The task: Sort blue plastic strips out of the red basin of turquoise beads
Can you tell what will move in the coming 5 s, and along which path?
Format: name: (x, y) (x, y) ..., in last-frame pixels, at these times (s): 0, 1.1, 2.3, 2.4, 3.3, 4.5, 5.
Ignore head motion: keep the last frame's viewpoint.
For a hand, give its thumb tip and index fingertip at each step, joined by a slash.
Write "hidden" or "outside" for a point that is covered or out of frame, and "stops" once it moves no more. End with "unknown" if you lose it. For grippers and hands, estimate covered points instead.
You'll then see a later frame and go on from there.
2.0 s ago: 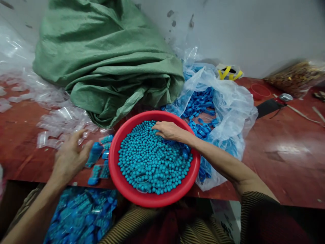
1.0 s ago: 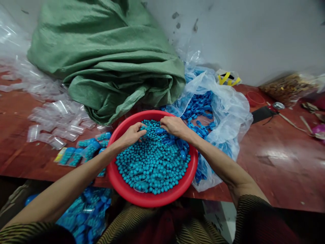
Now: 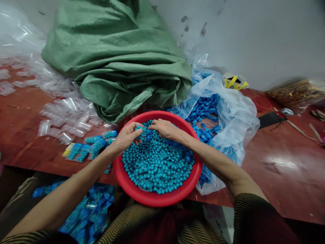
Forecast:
small clear bead container: (139, 133) (150, 137) (152, 135) (154, 132) (155, 133) (82, 161) (86, 166)
blue plastic lid: (148, 134) (153, 131) (153, 130) (155, 127) hidden (85, 155) (86, 157)
left hand: (146, 130)/(143, 128) (155, 137)/(153, 130) (157, 135)/(155, 127) (158, 132)/(156, 123) (162, 128)/(160, 124) (88, 156)/(84, 152) (122, 147)/(123, 143)
right hand: (154, 130)/(147, 131) (158, 134)/(151, 126) (158, 130)/(153, 121) (157, 125)/(152, 116) (150, 142)/(149, 117) (133, 175)/(136, 166) (144, 158)/(144, 158)

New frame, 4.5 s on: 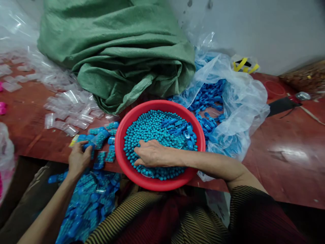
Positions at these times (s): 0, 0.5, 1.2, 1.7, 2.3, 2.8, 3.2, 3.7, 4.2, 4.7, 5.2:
small clear bead container: hidden hidden (149, 136) (146, 124) (150, 122) (152, 125) (153, 126) (153, 126) (154, 125) (154, 123) (133, 134)
blue plastic lid: hidden hidden hidden (164, 112) (153, 117) (153, 119) (154, 120) (154, 121) (155, 121) hidden hidden
left hand: (92, 145)/(89, 142) (123, 135)/(124, 132) (152, 139)/(152, 136) (151, 125)/(149, 123) (155, 124)/(154, 120) (158, 124)/(155, 116) (157, 125)/(156, 114) (158, 124)/(157, 117) (159, 125)/(157, 118) (162, 117)/(160, 109) unknown
right hand: (135, 162)/(139, 155) (146, 146)/(145, 147) (161, 125)/(160, 126) (170, 114)/(167, 114) (157, 120)/(150, 115) (158, 123)/(153, 119) (160, 125)/(154, 124) (160, 124)/(154, 124) (161, 119)/(159, 106) (149, 131)/(149, 102) (149, 133)/(146, 118)

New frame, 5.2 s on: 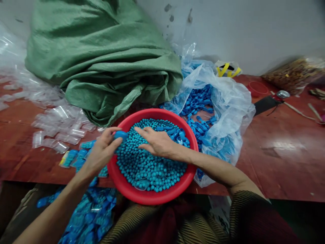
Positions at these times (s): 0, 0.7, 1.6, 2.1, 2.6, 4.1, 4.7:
small clear bead container: (124, 147) (96, 165) stops
small clear bead container: hidden (149, 149) (143, 141) (142, 141) (142, 140) (145, 142) (143, 144)
blue plastic lid: hidden (159, 129) (150, 136) (152, 136) (146, 134) (146, 136) (145, 137)
right hand: (141, 144)/(137, 129) (162, 128)/(162, 129) (156, 137)/(151, 138) (154, 140)/(149, 137) (150, 138)/(145, 134) (152, 139)/(149, 138) (152, 140)/(148, 142)

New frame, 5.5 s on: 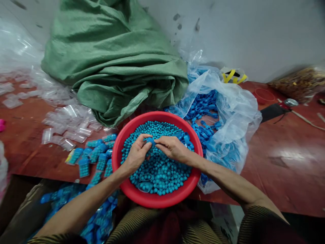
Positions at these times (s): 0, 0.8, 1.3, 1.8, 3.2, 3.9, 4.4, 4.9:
small clear bead container: (149, 146) (153, 130) (149, 139) (97, 147) hidden hidden hidden hidden
blue plastic lid: (150, 141) (152, 120) (126, 130) (99, 140) hidden hidden hidden hidden
small clear bead container: hidden hidden hidden hidden (158, 138) (152, 131) (149, 132) (148, 135)
left hand: (154, 140)/(152, 137) (158, 121)/(156, 115) (155, 133)/(153, 130) (104, 140)/(103, 130) (162, 142)/(160, 139) (159, 130)/(154, 128) (154, 129)/(151, 128) (153, 132)/(151, 132)
right hand: (157, 145)/(153, 145) (147, 137)/(148, 110) (141, 147)/(146, 124) (174, 130)/(171, 132) (168, 131)/(168, 132) (162, 124)/(165, 122) (163, 122)/(165, 124) (166, 128)/(165, 128)

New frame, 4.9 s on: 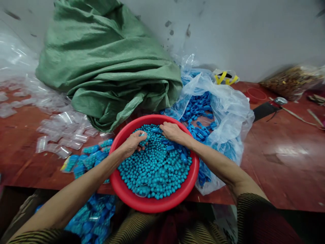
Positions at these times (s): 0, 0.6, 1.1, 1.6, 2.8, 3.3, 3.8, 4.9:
small clear bead container: hidden hidden hidden hidden hidden hidden (159, 143) (151, 139)
left hand: (149, 136)/(147, 136) (155, 135)/(150, 132) (153, 136)/(151, 125) (155, 134)/(151, 129) (153, 135)/(150, 130) (104, 141)/(105, 135) (162, 148)/(162, 142) (158, 136)/(154, 137)
right hand: (162, 131)/(161, 131) (150, 132)/(143, 124) (153, 132)/(146, 128) (157, 137)/(150, 134) (148, 147)/(144, 126) (162, 148)/(159, 148) (164, 137)/(165, 141) (158, 135)/(153, 132)

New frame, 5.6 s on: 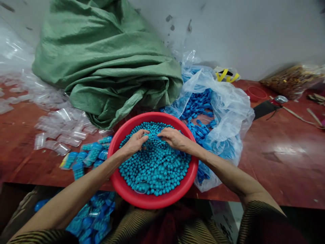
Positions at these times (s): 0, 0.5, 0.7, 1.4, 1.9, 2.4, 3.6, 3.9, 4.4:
small clear bead container: (147, 138) (148, 139) (150, 140) (149, 141) (148, 141) (150, 139) (90, 150) hidden hidden
blue plastic lid: (157, 136) (155, 135) (152, 136) (151, 136) (150, 136) (149, 130) (97, 149) hidden hidden
left hand: (152, 136)/(150, 134) (152, 137)/(150, 134) (151, 136)/(150, 132) (155, 136)/(153, 132) (153, 137)/(151, 131) (154, 134)/(154, 126) (99, 143)/(97, 135) (141, 148)/(146, 143) (159, 145)/(160, 141)
right hand: (161, 139)/(155, 137) (158, 137)/(155, 137) (157, 137)/(154, 137) (155, 138)/(154, 141) (155, 133)/(150, 126) (145, 148)/(148, 126) (162, 158)/(158, 155) (157, 154)/(158, 151) (160, 133)/(164, 131)

